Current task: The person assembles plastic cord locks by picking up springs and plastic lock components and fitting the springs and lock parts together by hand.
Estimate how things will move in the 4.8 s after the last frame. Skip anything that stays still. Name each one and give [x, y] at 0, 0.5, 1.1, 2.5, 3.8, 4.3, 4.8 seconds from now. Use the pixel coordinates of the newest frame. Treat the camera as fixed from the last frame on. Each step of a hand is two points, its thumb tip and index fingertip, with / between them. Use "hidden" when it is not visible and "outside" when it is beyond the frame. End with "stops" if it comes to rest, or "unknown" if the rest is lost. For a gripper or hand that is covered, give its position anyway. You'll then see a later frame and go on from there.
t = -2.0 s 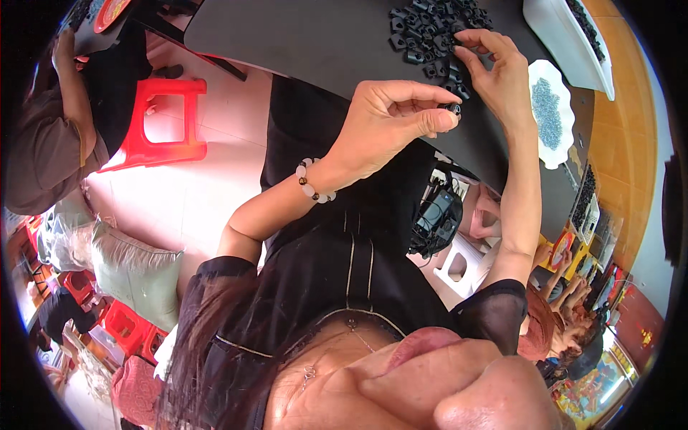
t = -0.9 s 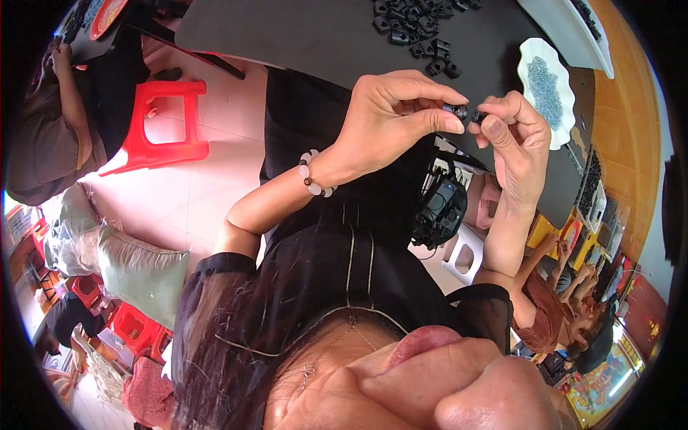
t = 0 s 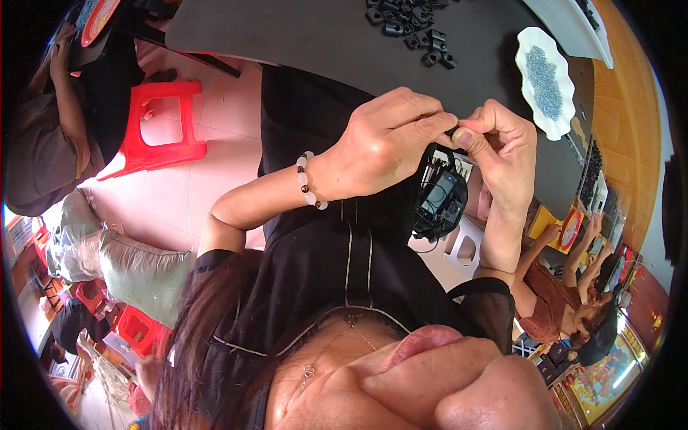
black cord lock body: hidden hidden hidden hidden [459, 93] [453, 82] [451, 80]
left hand: [436, 133]/[454, 118] [442, 134]/[457, 116] [449, 149]/[467, 133] [439, 95]/[440, 98] [460, 103]/[467, 82] [459, 96]/[460, 77] [456, 95]/[458, 78]
right hand: [453, 129]/[464, 136] [478, 134]/[455, 110] [479, 145]/[438, 124] [588, 18]/[592, 15] [473, 98]/[471, 77] [562, 65]/[566, 76] [550, 59]/[557, 69]

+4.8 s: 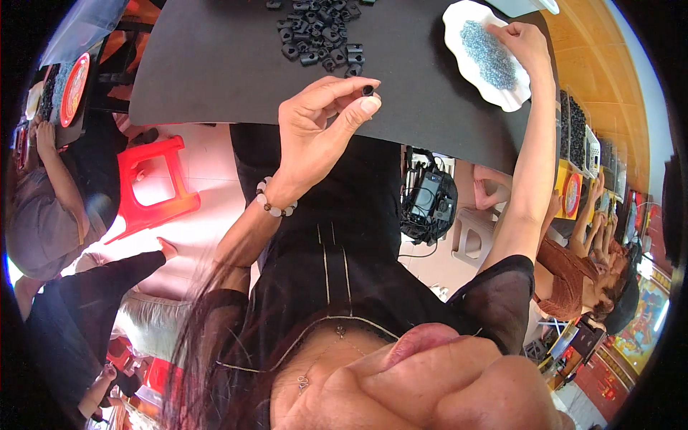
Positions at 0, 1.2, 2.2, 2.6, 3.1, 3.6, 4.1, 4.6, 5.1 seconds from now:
black cord lock body: [368, 90] [365, 89] [456, 53] hidden hidden hidden hidden hidden hidden
small metal spring: hidden [502, 54] [516, 50] [521, 54] [510, 54] [511, 56] [520, 55] [513, 57] [502, 42]
left hand: [375, 104]/[376, 86] [373, 103]/[375, 84] [491, 61]/[483, 42] [514, 60]/[498, 55] [509, 62]/[499, 52] [510, 55]/[502, 68] [505, 39]/[501, 45] [497, 57]/[486, 54] [468, 39]/[464, 41]
right hand: [492, 29]/[504, 36] [505, 56]/[506, 53] [523, 55]/[515, 44] [528, 61]/[519, 53] [512, 58]/[508, 52] [518, 58]/[517, 50] [525, 60]/[519, 54] [520, 58]/[510, 52] [509, 43]/[500, 35]

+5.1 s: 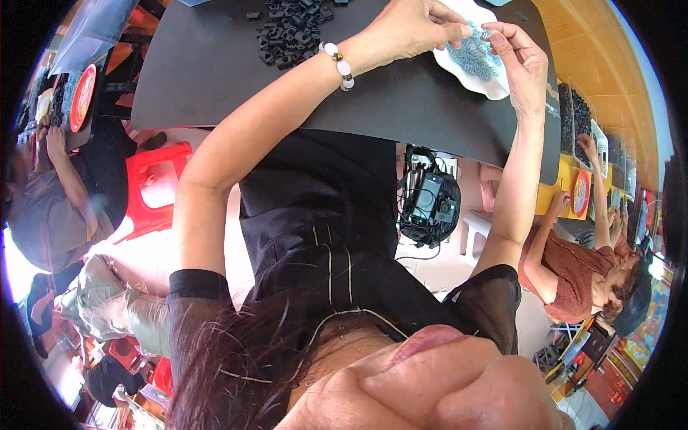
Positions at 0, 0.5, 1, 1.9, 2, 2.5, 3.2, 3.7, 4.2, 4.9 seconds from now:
black cord lock body: hidden hidden [452, 52] [348, 111] [340, 114] [325, 96] [318, 87] [306, 85] [305, 84] [323, 88]
small metal spring: [486, 33] [481, 45] [475, 61] [393, 74] [380, 77] [328, 94] [315, 87] [307, 83] [306, 83] [326, 85]
left hand: [451, 32]/[449, 35] [477, 27]/[463, 33] [457, 61]/[456, 44] [346, 124]/[349, 104] [338, 122]/[344, 107] [329, 109]/[330, 92] [318, 100]/[321, 81] [306, 95]/[308, 76] [301, 93]/[304, 73] [325, 101]/[324, 78]
right hand: [493, 34]/[484, 27] [505, 37]/[494, 31] [483, 63]/[480, 53] [360, 119]/[345, 104] [350, 120]/[336, 104] [372, 10]/[368, 4] [358, 26]/[344, 19] [366, 30]/[352, 25] [366, 23]/[363, 20] [361, 77]/[360, 66]

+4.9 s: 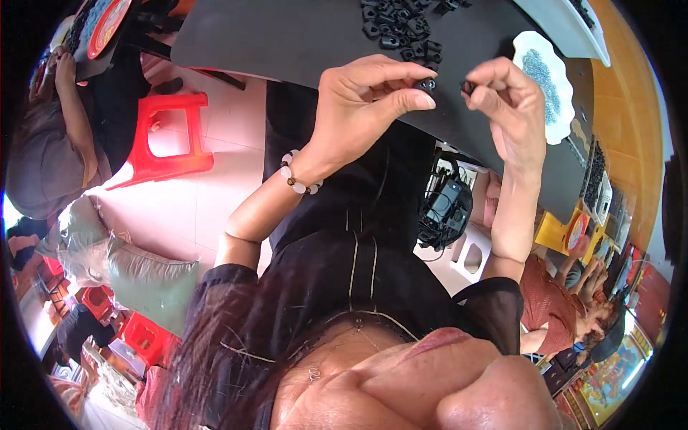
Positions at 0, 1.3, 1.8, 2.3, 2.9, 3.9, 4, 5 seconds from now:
black cord lock body: [426, 86] [439, 125] [435, 128] [440, 110] [445, 130] [435, 115] [437, 117] hidden
black cord lock plunger: [468, 87] [448, 124] [448, 117] [447, 109] [458, 130] [448, 114] [450, 114] hidden
left hand: [425, 101]/[429, 75] [422, 125]/[443, 113] [415, 129]/[435, 113] [428, 117]/[440, 97] [435, 136]/[451, 115] [429, 125]/[437, 101] [430, 125]/[438, 101] [430, 77]/[431, 62]
right hand: [475, 92]/[471, 79] [449, 131]/[457, 126] [437, 133]/[449, 129] [452, 113]/[449, 100] [474, 118]/[432, 114] [468, 109]/[454, 100] [463, 110]/[453, 102] [456, 12]/[457, 4]

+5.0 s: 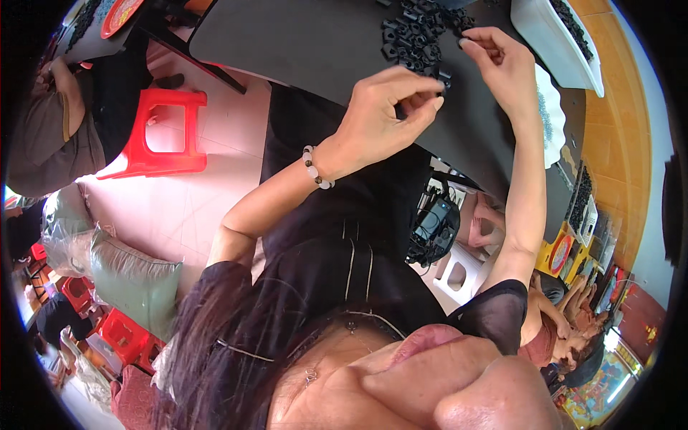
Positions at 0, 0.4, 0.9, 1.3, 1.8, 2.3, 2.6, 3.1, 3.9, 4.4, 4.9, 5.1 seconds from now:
black cord lock body: [462, 42] [442, 97] [431, 97] hidden hidden hidden hidden [508, 130] [459, 130] [441, 135] [417, 131] [411, 129]
small metal spring: hidden hidden hidden [542, 88] [559, 108] [556, 115] [550, 114] [538, 127] hidden hidden hidden hidden
left hand: [438, 104]/[441, 90] [435, 104]/[441, 85] [437, 109]/[441, 91] [442, 104]/[444, 94] [536, 124]/[533, 107] [548, 125]/[541, 128] [547, 119]/[542, 130] [521, 113]/[525, 128] [470, 104]/[486, 112] [443, 137]/[453, 127] [413, 133]/[425, 125] [406, 133]/[419, 122]
right hand: [466, 43]/[467, 35] [456, 100]/[452, 90] [538, 82]/[541, 80] [546, 81]/[546, 81] [565, 109]/[557, 110] [564, 118]/[557, 112] [553, 115]/[551, 108] [545, 129]/[542, 123] [469, 142]/[475, 128] [445, 148]/[452, 133] [449, 90]/[445, 79] [428, 78]/[424, 67]

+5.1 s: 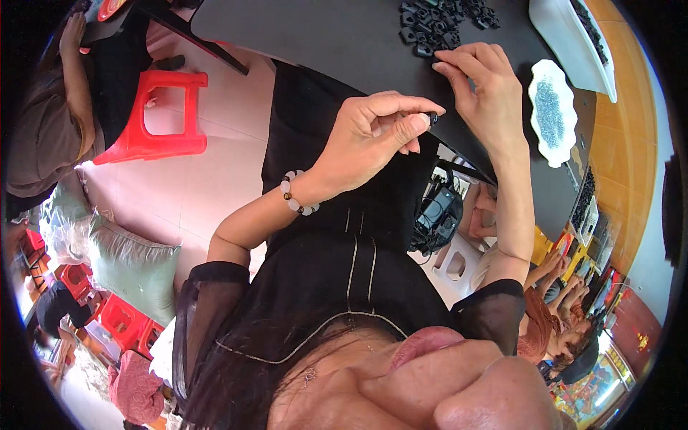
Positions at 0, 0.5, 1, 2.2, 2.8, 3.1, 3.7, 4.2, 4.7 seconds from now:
black cord lock body: [431, 118] [427, 112] [438, 116] [453, 144] [451, 145] [454, 144] [464, 157] [474, 160] [475, 159]
black cord lock plunger: hidden hidden [470, 111] [465, 148] [464, 149] [464, 146] [469, 158] [482, 164] [481, 161]
left hand: [427, 122]/[439, 111] [424, 117]/[435, 105] [434, 124]/[442, 106] [449, 147]/[460, 134] [450, 149]/[458, 137] [451, 147]/[459, 134] [441, 149]/[471, 143] [461, 157]/[484, 147] [459, 156]/[480, 143]
right hand: [449, 66]/[445, 54] [446, 64]/[444, 55] [474, 115]/[474, 103] [468, 155]/[468, 144] [465, 156]/[468, 149] [464, 153]/[467, 146] [464, 159]/[472, 158] [486, 167]/[465, 132] [491, 166]/[459, 136]

